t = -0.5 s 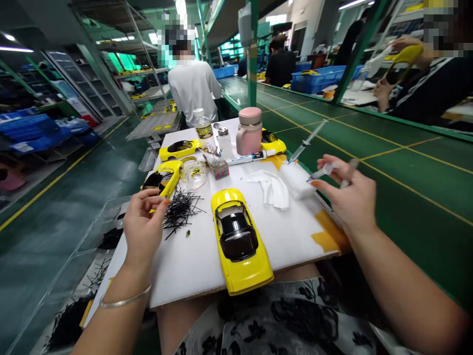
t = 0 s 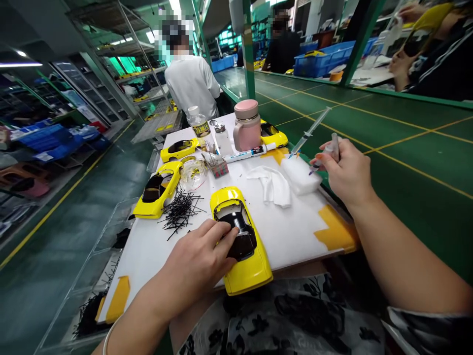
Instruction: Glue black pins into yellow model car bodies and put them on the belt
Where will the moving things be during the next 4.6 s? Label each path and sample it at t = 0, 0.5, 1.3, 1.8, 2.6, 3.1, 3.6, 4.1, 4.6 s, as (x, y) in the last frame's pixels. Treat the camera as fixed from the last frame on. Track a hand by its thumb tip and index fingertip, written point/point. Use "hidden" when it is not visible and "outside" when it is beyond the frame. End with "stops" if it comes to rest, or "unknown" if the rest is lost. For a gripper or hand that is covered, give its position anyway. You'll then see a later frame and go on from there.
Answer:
glue syringe with purple needle: (325, 158) (360, 154) (313, 213) (258, 259) (238, 260) (262, 250) (266, 247) (260, 250) (276, 224)
metal tweezers: (335, 148) (407, 146) (347, 199) (294, 241) (267, 253) (293, 236) (300, 230) (295, 237) (314, 208)
left hand: (229, 250)/(238, 231) (242, 256)/(256, 243) (237, 248)/(248, 229) (209, 206)/(215, 197) (198, 209)/(205, 207) (198, 208)/(205, 207) (191, 206)/(196, 204) (185, 206)/(190, 203) (187, 206)/(191, 203)
right hand: (320, 153)/(319, 148) (380, 136)/(375, 144) (328, 203)/(314, 202) (276, 235)/(267, 248) (247, 245)/(243, 266) (273, 228)/(278, 244) (278, 228)/(281, 241) (268, 237)/(267, 257) (295, 215)/(290, 233)

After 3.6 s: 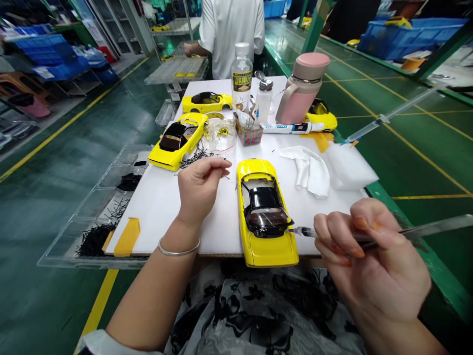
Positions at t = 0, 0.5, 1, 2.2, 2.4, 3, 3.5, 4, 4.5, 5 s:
glue syringe with purple needle: (329, 235) (326, 235) (371, 207) (362, 191) (365, 191) (343, 203) (330, 206) (329, 207) stops
metal tweezers: (418, 230) (415, 237) (470, 207) (407, 186) (404, 188) (376, 194) (371, 196) stops
left hand: (223, 166)/(230, 165) (216, 164)/(223, 161) (217, 164)/(224, 162) (224, 165)/(226, 163) (225, 165)/(225, 163) (230, 165)/(224, 163) (225, 164)/(218, 161) stops
right hand: (365, 217)/(364, 234) (350, 225)/(342, 247) (410, 209)/(391, 229) (380, 181)/(382, 195) (379, 180)/(381, 191) (351, 189)/(350, 195) (346, 190)/(348, 192) (348, 191)/(349, 192) (347, 192)/(350, 193) (345, 195)/(350, 195)

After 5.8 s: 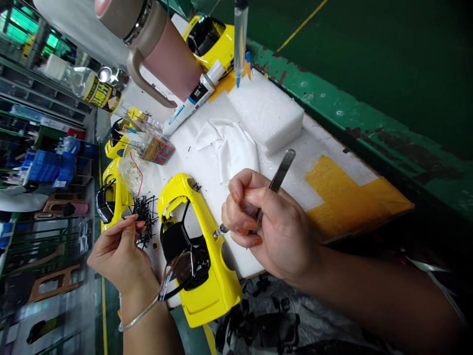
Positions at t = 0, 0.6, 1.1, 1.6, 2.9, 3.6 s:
yellow model car body: (197, 249) (197, 249) (197, 249) (197, 249) (197, 249) (188, 255)
glue syringe with purple needle: (239, 221) (239, 224) (261, 85) (251, 74) stops
metal tweezers: (276, 180) (273, 184) hidden hidden (218, 301) (230, 306)
thin black pin: (129, 217) (117, 224) hidden hidden (186, 292) (195, 279)
left hand: (140, 219)/(130, 220) (127, 225)/(121, 226) (109, 240)/(94, 230) (131, 335)/outside (151, 296)/(141, 286) (175, 285)/(144, 261)

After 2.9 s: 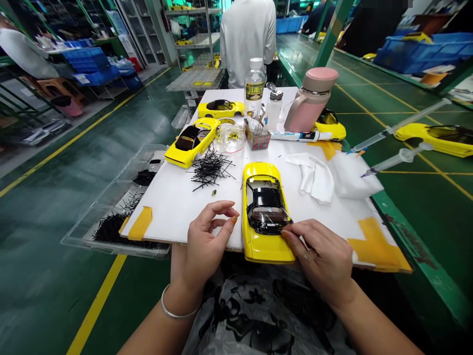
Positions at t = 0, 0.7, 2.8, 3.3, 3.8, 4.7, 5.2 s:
yellow model car body: (267, 212) (267, 212) (269, 210) (269, 210) (273, 208) (250, 200) (248, 199)
metal tweezers: (305, 245) (300, 256) hidden (327, 239) (336, 223) (307, 197) (304, 190)
small yellow side mirror: (214, 192) (214, 192) (222, 197) (290, 254) (305, 228) (277, 207) (273, 200)
left hand: (235, 217)/(233, 206) (249, 223)/(241, 192) (222, 197)/(220, 201) (280, 255)/(294, 257) (295, 255)/(294, 219) (250, 236)/(212, 182) (249, 236)/(212, 184)

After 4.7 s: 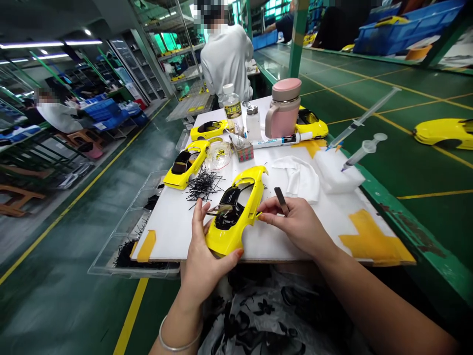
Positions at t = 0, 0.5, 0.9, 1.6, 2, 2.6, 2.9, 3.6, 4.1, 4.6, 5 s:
yellow model car body: (236, 211) (234, 210) (244, 217) (241, 221) (241, 221) (241, 221) (241, 221) (241, 221) (248, 216) (235, 211) (233, 210)
metal tweezers: (282, 201) (277, 196) (298, 191) (242, 153) (237, 153) (223, 155) (217, 156) (240, 141) (304, 201) (299, 199) (286, 199)
small yellow side mirror: (258, 215) (254, 209) (272, 206) hidden hidden hidden hidden (238, 169) stops
left hand: (238, 246)/(198, 201) (237, 246)/(198, 203) (258, 258)/(220, 212) (214, 237)/(192, 210) (197, 227)/(192, 214) (179, 180)/(183, 181) (179, 179)/(184, 181) (178, 179)/(183, 181) (262, 258)/(245, 221) (237, 243)/(205, 203) (235, 241)/(203, 203)
right hand: (257, 216)/(256, 212) (252, 210)/(251, 203) (266, 205)/(271, 202) (241, 164)/(242, 165) (240, 160)/(239, 160) (214, 160)/(216, 153) (217, 160)/(220, 153) (229, 161)/(229, 157) (283, 215)/(285, 213) (270, 209)/(268, 208) (259, 208)/(264, 211)

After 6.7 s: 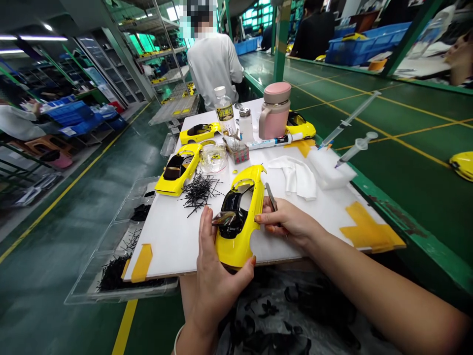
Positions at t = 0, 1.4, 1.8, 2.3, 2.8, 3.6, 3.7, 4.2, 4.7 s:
metal tweezers: (271, 198) (271, 201) (274, 203) (272, 203) (269, 201) (313, 186) (309, 184) (288, 177) (285, 177)
left hand: (248, 253)/(210, 212) (249, 256)/(208, 211) (249, 257)/(209, 213) (249, 256)/(209, 213) (248, 253)/(207, 215) (260, 261)/(238, 222) (246, 247)/(229, 215) (223, 174)/(220, 171) (215, 178)/(214, 175)
right hand: (251, 221)/(262, 211) (254, 215)/(256, 224) (250, 219)/(254, 228) (251, 222)/(253, 226) (248, 218)/(250, 223) (301, 173)/(289, 195) (289, 180)/(286, 193) (266, 184)/(269, 186) (265, 184)/(267, 186)

